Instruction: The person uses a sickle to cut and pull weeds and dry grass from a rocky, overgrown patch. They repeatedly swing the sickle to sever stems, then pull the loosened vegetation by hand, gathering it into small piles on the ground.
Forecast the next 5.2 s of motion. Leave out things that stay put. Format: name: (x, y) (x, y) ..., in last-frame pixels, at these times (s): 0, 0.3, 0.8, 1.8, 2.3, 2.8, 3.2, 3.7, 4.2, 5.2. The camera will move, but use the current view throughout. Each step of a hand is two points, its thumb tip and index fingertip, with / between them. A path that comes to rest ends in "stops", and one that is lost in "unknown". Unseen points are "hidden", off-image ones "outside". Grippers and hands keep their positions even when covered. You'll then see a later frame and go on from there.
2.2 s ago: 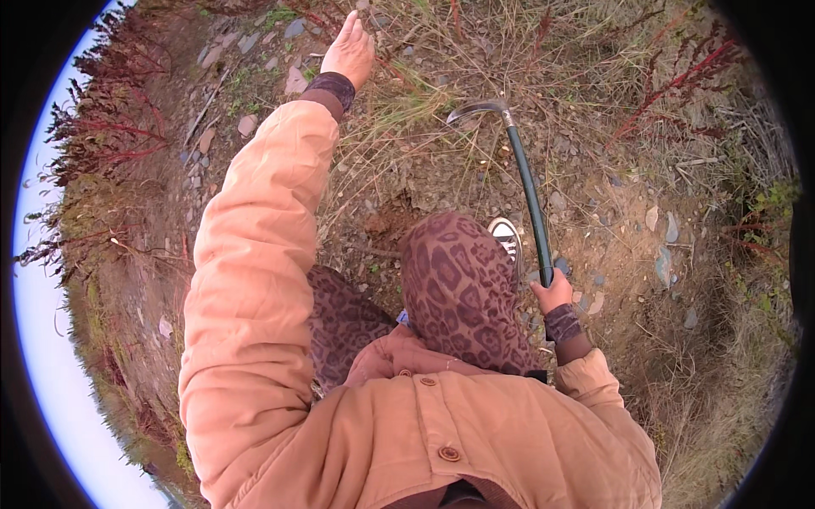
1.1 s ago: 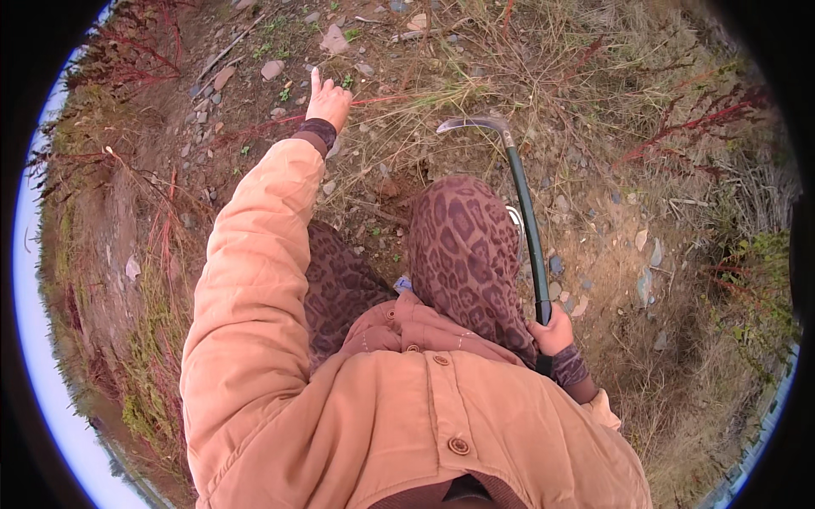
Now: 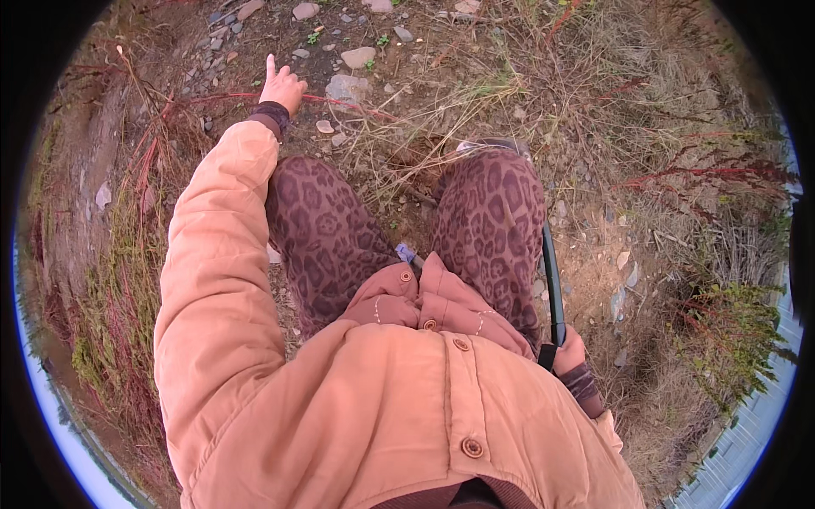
green-handled sickle: (549, 239) (561, 193) (566, 206) (632, 143) (614, 132) (615, 84) (589, 58) (640, 87) (580, 209) (522, 192)
long red-stemmed weed: (248, 97) (202, 117) (116, 180) (143, 160) (151, 154) stops
thin brown stalk with pale cut tip: (150, 89) (150, 89) (150, 89) (150, 89) (152, 91) (163, 271) (163, 271) (163, 271) hidden hidden
left hand: (295, 89)/(295, 92) (234, 101)/(239, 100) (87, 210)/(92, 198) (162, 126)/(143, 124) (157, 100)/(159, 102) (63, 284)/(67, 276) (154, 378)/(151, 370) (151, 329)/(153, 337) (395, 102)/(397, 104) (440, 115)/(435, 115)
right hand: (548, 337)/(553, 330) (553, 307)/(560, 300) (551, 288)/(556, 285) (579, 275)/(597, 266) (566, 268)/(589, 258) (578, 217)/(592, 210) (570, 211)/(584, 201) (574, 247)/(589, 250) (553, 306)/(560, 304) (530, 288)/(530, 279)

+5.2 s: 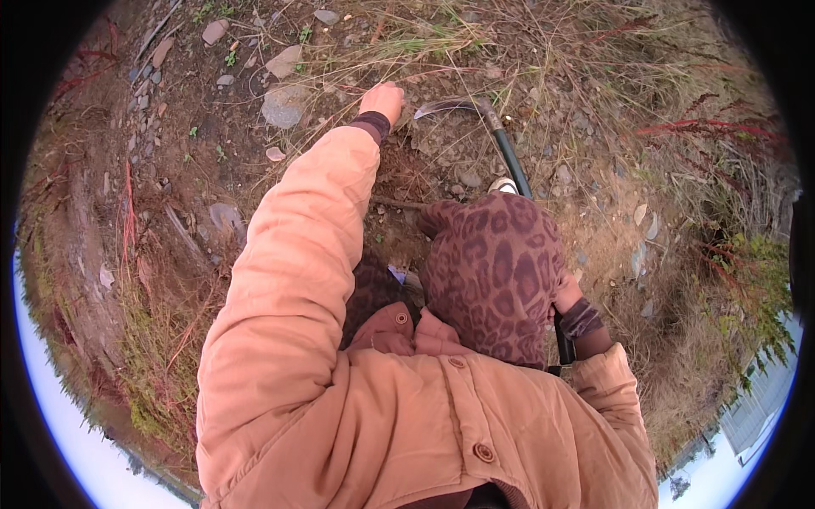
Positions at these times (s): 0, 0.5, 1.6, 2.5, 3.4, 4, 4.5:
green-handled sickle: (517, 176) (560, 218) (584, 117) (592, 45) (574, 97) (573, 79) (584, 202)
clump of long green-yellow grass: (414, 48) (414, 48) (414, 48) (446, 49) (435, 65) stops
left hand: (401, 100)/(396, 101) (414, 105)/(412, 103) (388, 93)/(382, 81) (381, 84)/(377, 80) (361, 93)/(357, 93) (375, 104)/(371, 101) (387, 117)/(387, 111)
right hand: (540, 289)/(540, 276) (555, 352)/(559, 344) (563, 199)/(580, 197) (570, 135)/(580, 131) (575, 177)/(587, 169) (565, 175)/(579, 170) (560, 316)/(574, 307)

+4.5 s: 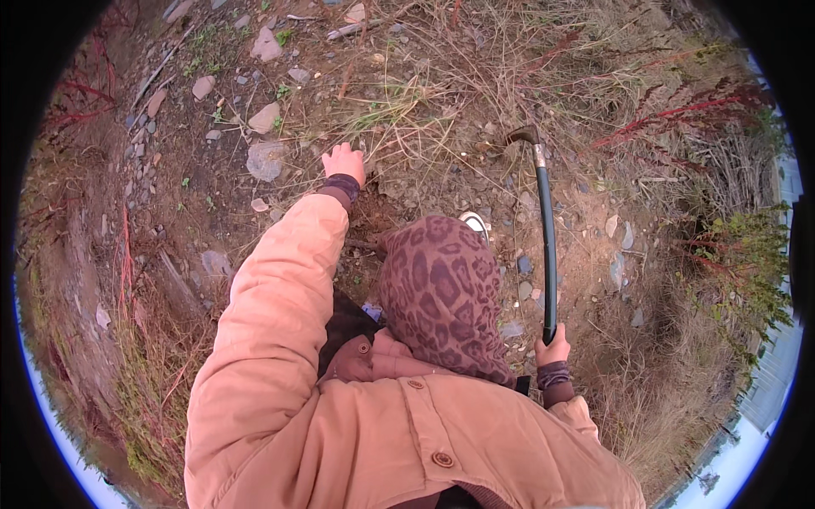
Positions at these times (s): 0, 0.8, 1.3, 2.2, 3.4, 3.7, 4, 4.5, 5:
green-handled sickle: (548, 223) (534, 182) (518, 133) (544, 226) (524, 208) (544, 174) (540, 196) (520, 158) (515, 153)
clump of long green-yellow grass: (388, 112) (388, 112) (388, 112) (430, 120) (431, 113) (380, 112) (257, 112) (114, 255) (147, 383)
left hand: (355, 166)/(356, 160) (384, 166)/(375, 143) (446, 180)/(448, 125) (408, 125)/(405, 121) (410, 124)/(408, 121) (352, 121)/(348, 119) (246, 127)/(241, 126) (118, 274)/(112, 262) unknown
right hand: (539, 335)/(552, 324) (537, 294)/(551, 282) (540, 236)/(553, 223) (548, 336)/(560, 328) (522, 325)/(530, 318) (528, 303)/(535, 296) (522, 303)/(530, 296) (521, 289)/(527, 275) (518, 270)/(531, 253)

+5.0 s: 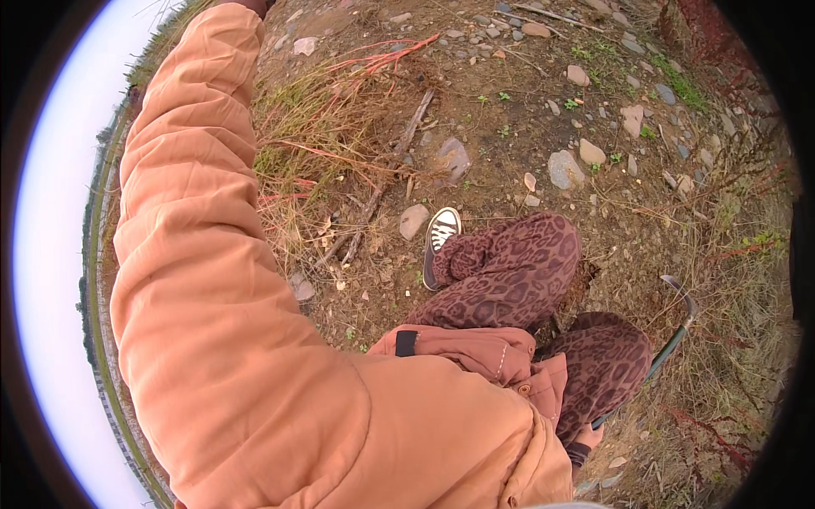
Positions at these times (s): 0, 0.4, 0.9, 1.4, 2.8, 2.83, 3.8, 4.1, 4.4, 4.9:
green-handled sickle: (662, 359) (647, 380) (689, 346) (649, 360) (686, 325) (686, 325) (681, 327) (686, 318) (675, 327) (659, 369)
left hand: outside (387, 88)/(404, 56) (582, 209)/(573, 210) (584, 236)/(584, 244) (622, 261)/(621, 263) (622, 263)/(621, 265) (618, 259)/(617, 261) stops
right hand: (587, 412)/(597, 414) (584, 418)/(588, 419) (651, 355)/(650, 360) (597, 389)/(600, 392) (638, 347)/(641, 352) (639, 348)/(642, 353) (634, 352)/(637, 359) (642, 338)/(643, 345) (625, 357)/(628, 368) (592, 407)/(595, 414)

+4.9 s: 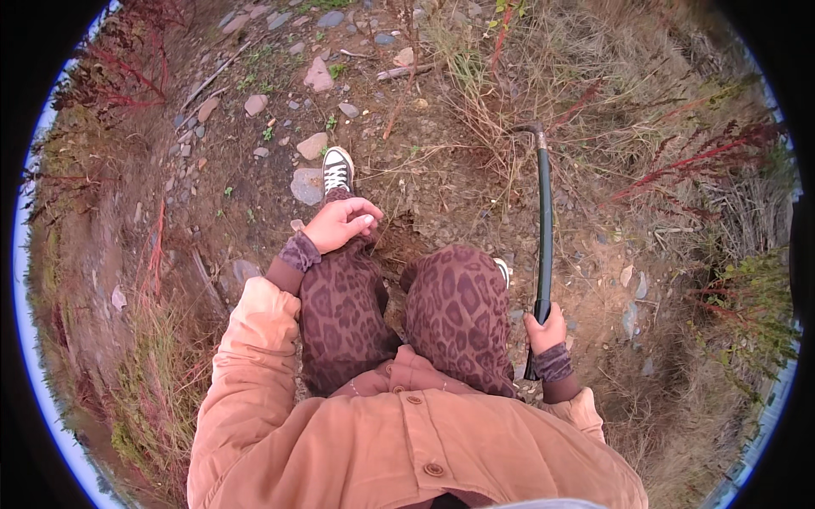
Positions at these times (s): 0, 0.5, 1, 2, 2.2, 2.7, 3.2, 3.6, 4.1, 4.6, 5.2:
green-handled sickle: (546, 214) (524, 239) (535, 231) (591, 246) (591, 247) (580, 253) (559, 199) (551, 168) (507, 114) (434, 144) (433, 176)
tuft of pale dry grass: (471, 70) (471, 70) (471, 70) (456, 54) (438, 36) (232, 89) (155, 347) stops
dry brown weed with long seed head: (410, 25) (410, 25) (410, 25) (410, 25) (410, 25) (410, 25) (410, 25) (410, 25) (410, 25) (262, 25) (215, 59)
left hand: (372, 220)/(380, 217) (423, 181)/(425, 157) (486, 140)/(453, 144) (453, 92)/(451, 103) (379, 48)/(364, 60) (123, 178)/(127, 173) (115, 363)/(106, 377) (159, 265)/(147, 270) (372, 138)/(360, 132) (374, 83)/(387, 58) (338, 96)/(353, 70)
right hand: (525, 312)/(537, 312) (522, 327)/(531, 322) (546, 352)/(558, 342) (554, 367)/(564, 362) (551, 366)/(561, 361) (551, 364)/(560, 359) (563, 330)/(567, 320) (567, 271)/(575, 262) (506, 168)/(516, 170) (453, 227)/(462, 214) (457, 279)/(468, 265)

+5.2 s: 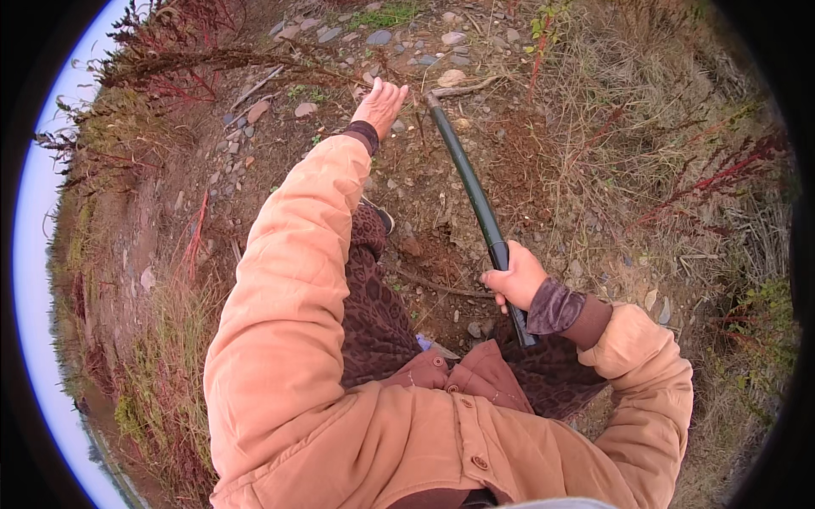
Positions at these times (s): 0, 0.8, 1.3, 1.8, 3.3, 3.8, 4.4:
green-handled sickle: (469, 181) (530, 192) (493, 196) (451, 232) (460, 231) (507, 205) (637, 131)
dry brown weed with long seed head: (274, 64) (265, 143) (261, 171) (248, 218) (157, 372) hidden hidden
left hand: (386, 108)/(401, 86) (359, 121)/(359, 126) (344, 136)/(343, 141) (361, 152)/(359, 157) (166, 320)/(156, 305) (329, 165)/(334, 141) (535, 106)/(537, 114)
right hand: (485, 276)/(496, 264) (535, 248)/(544, 249) (490, 253)/(497, 256) (440, 268)/(448, 273) (476, 290)/(488, 294) (515, 298)/(523, 300) (607, 185)/(611, 193)

